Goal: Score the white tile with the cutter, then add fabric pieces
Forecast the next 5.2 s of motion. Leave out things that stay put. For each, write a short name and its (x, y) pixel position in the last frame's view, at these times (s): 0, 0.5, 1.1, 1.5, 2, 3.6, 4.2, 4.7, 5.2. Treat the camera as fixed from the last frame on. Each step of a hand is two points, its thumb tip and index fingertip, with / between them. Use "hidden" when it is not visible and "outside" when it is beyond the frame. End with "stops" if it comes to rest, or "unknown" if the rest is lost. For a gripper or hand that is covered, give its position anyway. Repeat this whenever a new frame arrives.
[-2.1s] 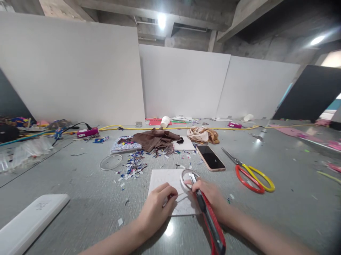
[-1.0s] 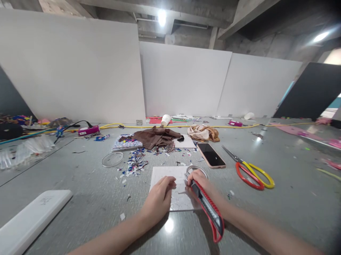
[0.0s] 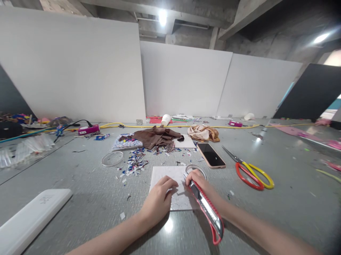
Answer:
red utility cutter: (207, 208) (204, 211) (197, 217) (204, 214) (216, 203) hidden (207, 199) stops
left hand: (172, 190)/(179, 192) (173, 192)/(182, 193) (179, 199)/(185, 199) (179, 212)/(187, 198) (179, 204)/(182, 183) (179, 202)/(180, 199) stops
right hand: (191, 185)/(187, 189) (189, 187)/(185, 192) (187, 192)/(186, 195) (190, 187)/(191, 188) (192, 189)/(189, 186) unknown

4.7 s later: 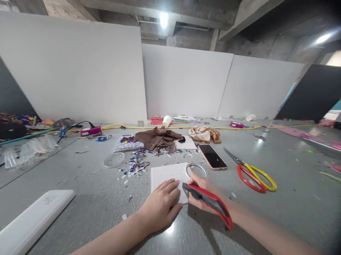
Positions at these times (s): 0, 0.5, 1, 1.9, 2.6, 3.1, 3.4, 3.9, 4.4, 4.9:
white square tile: (175, 183) (175, 183) (175, 184) (175, 183) (173, 185) (172, 186) (173, 185) (173, 186) (178, 191) (178, 191)
red utility cutter: (209, 201) (210, 201) (211, 201) (212, 184) (210, 204) (207, 213) (210, 215) (206, 199) (213, 205) (210, 208)
thin white tape roll: (196, 172) (196, 172) (196, 172) (212, 157) (195, 170) (190, 179) (196, 178) (199, 172) (195, 175) (194, 176)
left hand: (180, 204)/(181, 201) (180, 204)/(181, 200) (180, 204)/(181, 200) (179, 204)/(185, 193) (172, 197)/(181, 194) (180, 194)/(180, 202) (178, 191)/(181, 189) (179, 200)/(168, 175) (178, 206)/(176, 174) (179, 206)/(176, 177)
right hand: (192, 196)/(190, 190) (192, 196)/(193, 191) (192, 198)/(194, 191) (207, 172)/(207, 178) (197, 182)/(199, 188) (193, 190)/(194, 197) (194, 190)/(193, 197) (198, 179)/(197, 183) (193, 185)/(194, 187) (193, 189)/(192, 192)

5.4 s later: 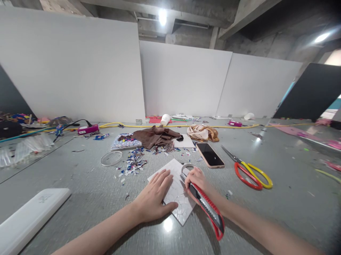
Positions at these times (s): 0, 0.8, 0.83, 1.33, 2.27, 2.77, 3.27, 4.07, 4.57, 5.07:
red utility cutter: (206, 207) (206, 207) (206, 207) (204, 210) (221, 202) (217, 207) (214, 212) (213, 208) (214, 206) (222, 204)
left hand: (176, 205)/(175, 179) (176, 204)/(181, 195) (176, 204)/(181, 196) (176, 203)/(186, 198) (178, 205)/(183, 190) (177, 205)/(181, 203) stops
right hand: (190, 187)/(188, 190) (190, 188)/(187, 192) (189, 188)/(187, 192) (187, 187)/(187, 193) (194, 184)/(192, 181) (193, 195)/(194, 193) (191, 197)/(194, 196) (193, 198)/(194, 194) (193, 198)/(193, 193) (193, 191)/(197, 189)

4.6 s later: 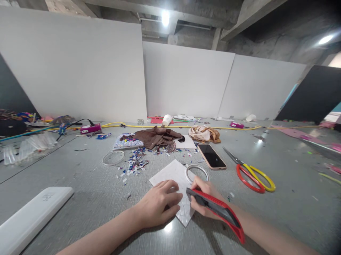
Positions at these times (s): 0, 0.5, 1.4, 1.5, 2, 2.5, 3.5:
white square tile: (177, 191) (177, 190) (178, 190) (178, 190) (180, 194) (180, 194) (184, 199)
red utility cutter: (216, 208) (224, 206) (213, 194) (223, 183) (209, 210) (202, 218) (209, 201)
thin white tape roll: (198, 174) (198, 174) (206, 156) (216, 149) (194, 168) (185, 180) (200, 175)
left hand: (178, 207)/(183, 203) (179, 207)/(183, 203) (177, 206)/(187, 200) (177, 206)/(187, 200) (174, 191)/(179, 181) (175, 191)/(175, 197) (178, 203)/(174, 178)
right hand: (195, 199)/(195, 194) (195, 192)/(200, 190) (207, 173)/(205, 179) (215, 164)/(214, 169) (195, 183)/(196, 188) (191, 191)/(192, 198) (198, 176)/(198, 181)

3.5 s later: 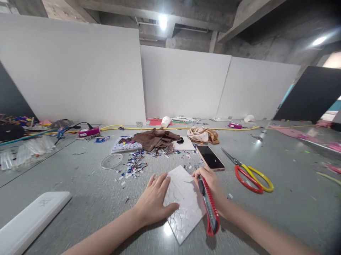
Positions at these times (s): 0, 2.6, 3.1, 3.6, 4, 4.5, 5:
white square tile: (182, 202) (180, 197) (180, 197) (180, 197) (180, 197) (180, 197) (171, 200)
red utility cutter: (207, 203) (210, 212) (203, 217) (208, 192) (211, 178) (211, 181) (204, 171)
thin white tape roll: (199, 177) (182, 179) (178, 186) (171, 200) (148, 152) (146, 157) (146, 157)
left hand: (176, 206)/(173, 180) (177, 188)/(179, 174) (179, 205)/(181, 203) (166, 203)/(174, 208) (153, 161)/(158, 162) (174, 204)/(176, 180) (180, 212)/(173, 191)
right hand: (196, 178)/(197, 183) (189, 194)/(191, 192) (184, 205)/(182, 205) unknown

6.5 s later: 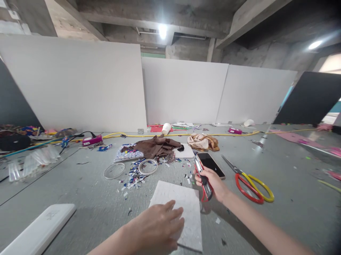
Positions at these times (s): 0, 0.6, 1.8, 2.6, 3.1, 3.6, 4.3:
white square tile: (175, 212) (175, 221) (184, 218) stops
red utility cutter: (203, 178) (209, 173) (193, 177) (193, 177) (193, 177) (193, 177) (194, 170)
orange and cream fabric: (203, 142) (203, 142) (201, 142) (169, 157) (163, 160) (165, 164) (157, 160)
left hand: (178, 245)/(186, 225) (171, 191)/(165, 197) (166, 198)/(171, 192) unknown
right hand: (198, 174)/(197, 171) (201, 163)/(200, 165) (196, 137)/(196, 134) (188, 142)/(180, 135) (178, 167)/(180, 158) (182, 176)/(184, 167) (197, 177)/(193, 170)

